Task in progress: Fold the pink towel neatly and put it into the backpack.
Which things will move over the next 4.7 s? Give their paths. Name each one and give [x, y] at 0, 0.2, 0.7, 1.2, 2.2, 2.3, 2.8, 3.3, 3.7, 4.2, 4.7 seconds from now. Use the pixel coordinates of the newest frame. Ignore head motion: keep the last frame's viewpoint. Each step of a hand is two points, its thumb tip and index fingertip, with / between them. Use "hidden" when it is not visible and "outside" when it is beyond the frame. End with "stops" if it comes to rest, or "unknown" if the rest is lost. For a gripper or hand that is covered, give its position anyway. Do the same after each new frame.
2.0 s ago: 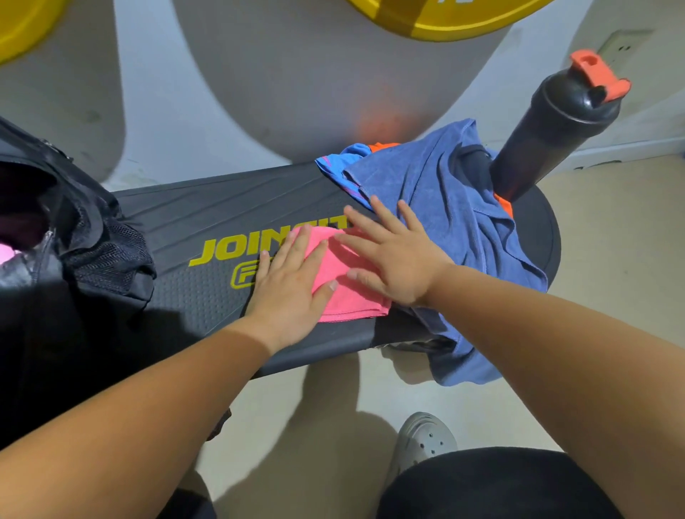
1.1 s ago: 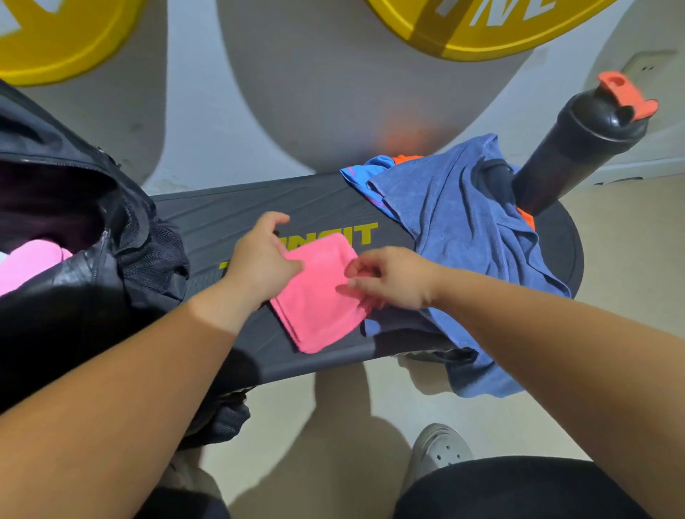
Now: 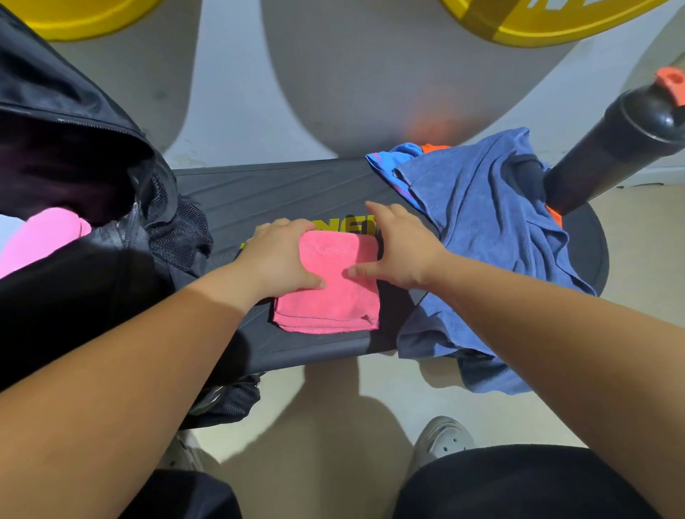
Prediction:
pink towel: [330, 281] [329, 282] [339, 267] [350, 282] [345, 282] [346, 284] [351, 277] [300, 272] [37, 287] outside [28, 232]
left hand: [326, 288]/[314, 226] [328, 291]/[325, 226] [329, 259]/[323, 237] [335, 265]/[330, 260] [342, 277]/[328, 230] [345, 275]/[338, 227] [356, 288]/[361, 244] [304, 278]/[341, 223] [33, 300]/[29, 201] outside [5, 241]/[39, 192]
right hand: [345, 276]/[368, 203] [345, 290]/[357, 232] [356, 255]/[369, 229] [371, 260]/[390, 270] [360, 262]/[361, 232] [360, 262]/[363, 224] [362, 264]/[381, 246] [345, 180]/[388, 137] [46, 114]/[94, 139] outside outside

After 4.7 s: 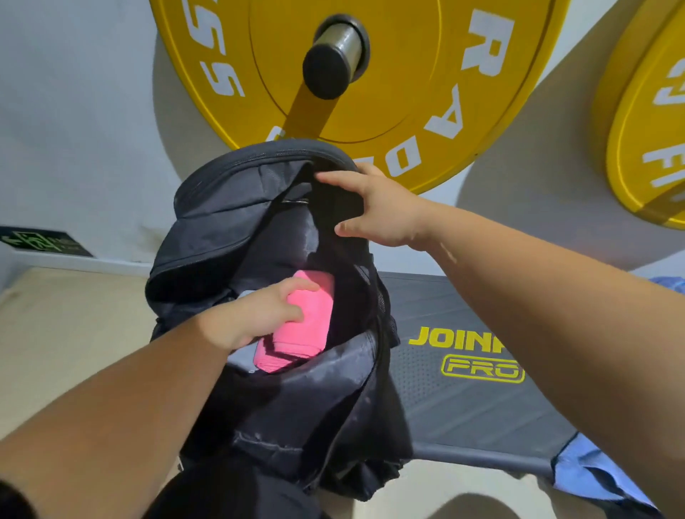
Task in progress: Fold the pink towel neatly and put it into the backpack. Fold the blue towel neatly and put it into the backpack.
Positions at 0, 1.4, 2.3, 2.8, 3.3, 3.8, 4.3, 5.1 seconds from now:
pink towel: [305, 315] [312, 331] [292, 304] stops
blue towel: [594, 469] [594, 469] [594, 469] outside [675, 434] [651, 502] outside outside
left hand: [300, 321]/[320, 292] [320, 337]/[330, 306] [642, 463]/[619, 414] [645, 467]/[627, 464] [565, 431]/[566, 448] [550, 427]/[581, 403] [623, 445]/[618, 458] [639, 476]/[656, 481]
right hand: [337, 227]/[318, 172] [371, 249]/[348, 204] outside/[667, 410] outside outside/[657, 444] outside/[655, 401] [666, 489]/[647, 436] [570, 477]/[569, 482]

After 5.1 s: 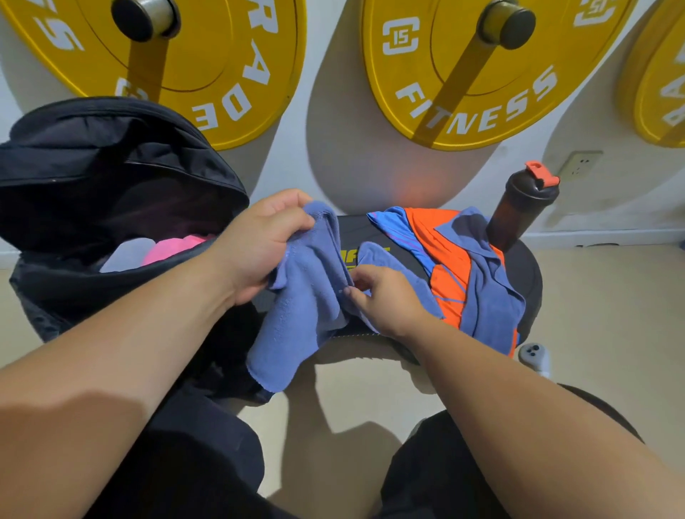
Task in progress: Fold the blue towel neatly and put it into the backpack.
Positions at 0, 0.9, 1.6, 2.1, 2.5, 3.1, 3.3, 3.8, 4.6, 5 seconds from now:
blue towel: [316, 294] [339, 326] [356, 284] [365, 305] [402, 325] [398, 256] [389, 251] [376, 259] [366, 260] [364, 261]
left hand: [316, 225]/[320, 222] [328, 266]/[342, 261] [300, 207]/[302, 223] [281, 257]/[274, 266] [311, 264]/[306, 272] [330, 219]/[329, 228] [333, 211]/[331, 219] [346, 229]/[328, 219] [307, 257]/[291, 236] [300, 235]/[300, 240]
right hand: [350, 292]/[350, 296] [359, 277]/[364, 284] [428, 285]/[433, 289] [486, 264]/[470, 267] [495, 233]/[494, 262] [471, 203]/[473, 220] [454, 184]/[456, 196] [398, 241]/[403, 224] [374, 267]/[378, 243] [358, 267]/[359, 246]

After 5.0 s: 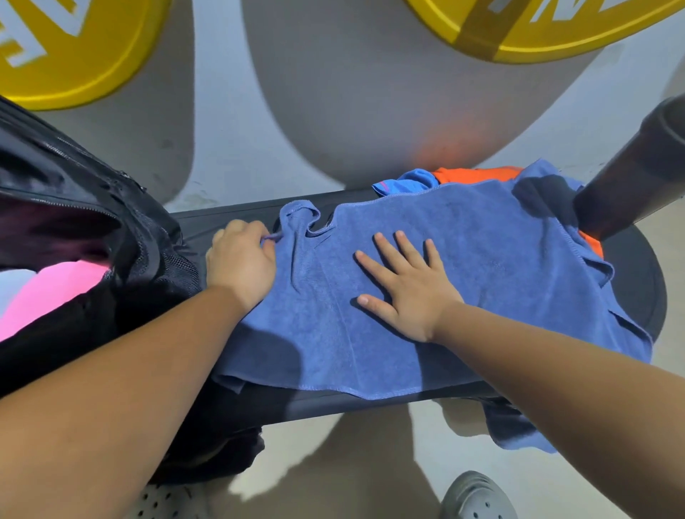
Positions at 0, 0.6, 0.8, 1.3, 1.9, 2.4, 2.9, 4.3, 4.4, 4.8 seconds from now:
blue towel: [369, 294] [389, 309] [405, 312] [405, 305] [360, 312] [416, 304] [417, 283] [400, 294] [373, 293] [366, 297]
left hand: [264, 240]/[265, 248] [310, 233]/[306, 248] [323, 252]/[320, 265] [265, 338]/[255, 332] [165, 332]/[161, 343] [369, 319]/[372, 301] [432, 323]/[435, 296] [277, 348]/[264, 347] [243, 344]/[244, 334] [286, 341]/[280, 342]
right hand: [361, 294]/[362, 249] [327, 161]/[288, 206] [339, 183]/[310, 224] [368, 172]/[315, 222] [250, 134]/[194, 181] [426, 137]/[358, 183] [456, 140]/[391, 176] [244, 237]/[259, 249] [224, 233]/[233, 245] [283, 224]/[289, 227]

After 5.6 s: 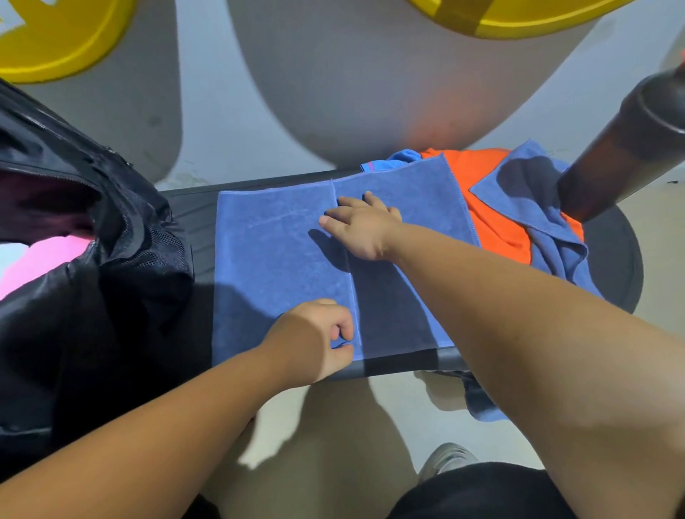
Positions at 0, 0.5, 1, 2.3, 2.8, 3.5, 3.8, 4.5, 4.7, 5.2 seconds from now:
blue towel: [348, 273] [345, 266] [374, 259] [374, 270] [379, 274] [379, 271] [372, 257] [370, 282] [370, 284] [364, 282]
left hand: [349, 348]/[347, 342] [349, 336]/[346, 340] [469, 318]/[461, 323] [353, 239]/[333, 196] [320, 196]/[308, 171] [291, 185]/[286, 172] [281, 169]/[273, 167] [262, 279]/[274, 285] [261, 306]/[278, 308] [290, 301]/[288, 298]
right hand: [321, 218]/[324, 217] [310, 205]/[323, 209] [396, 184]/[398, 179] [387, 221]/[410, 182] [417, 179]/[417, 158] [437, 163]/[433, 159] [443, 147]/[446, 143] [482, 302]/[474, 298] [494, 306]/[480, 299] [429, 301]/[438, 285]

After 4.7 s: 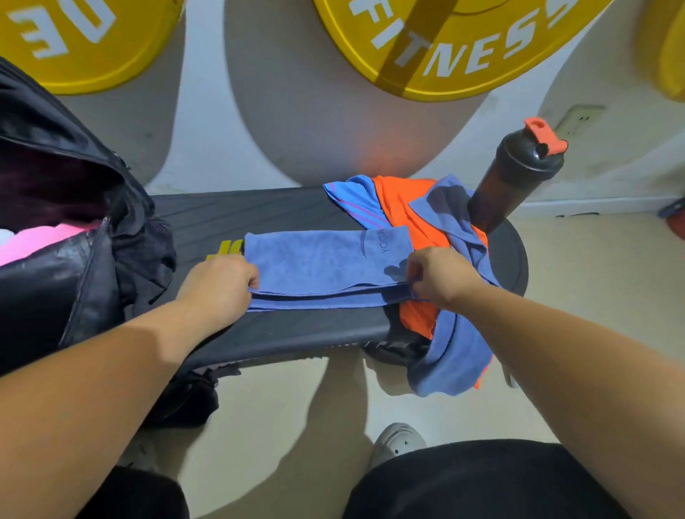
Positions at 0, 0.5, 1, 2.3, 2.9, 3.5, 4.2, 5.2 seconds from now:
blue towel: [330, 270] [325, 269] [325, 269] [324, 269] [325, 269] [326, 268] [375, 272] [373, 266]
left hand: [238, 288]/[252, 290] [264, 281]/[261, 282] [291, 272]/[276, 236] [264, 266]/[264, 220] [264, 255]/[268, 250] [256, 264]/[272, 240] [381, 247]/[385, 228] [387, 282]/[357, 237]
right hand: [423, 288]/[412, 282] [375, 283]/[383, 274] [329, 266]/[340, 233] [305, 266]/[333, 233] [305, 266]/[332, 232] [304, 266]/[331, 233] [428, 203]/[397, 235] [387, 253]/[376, 229]

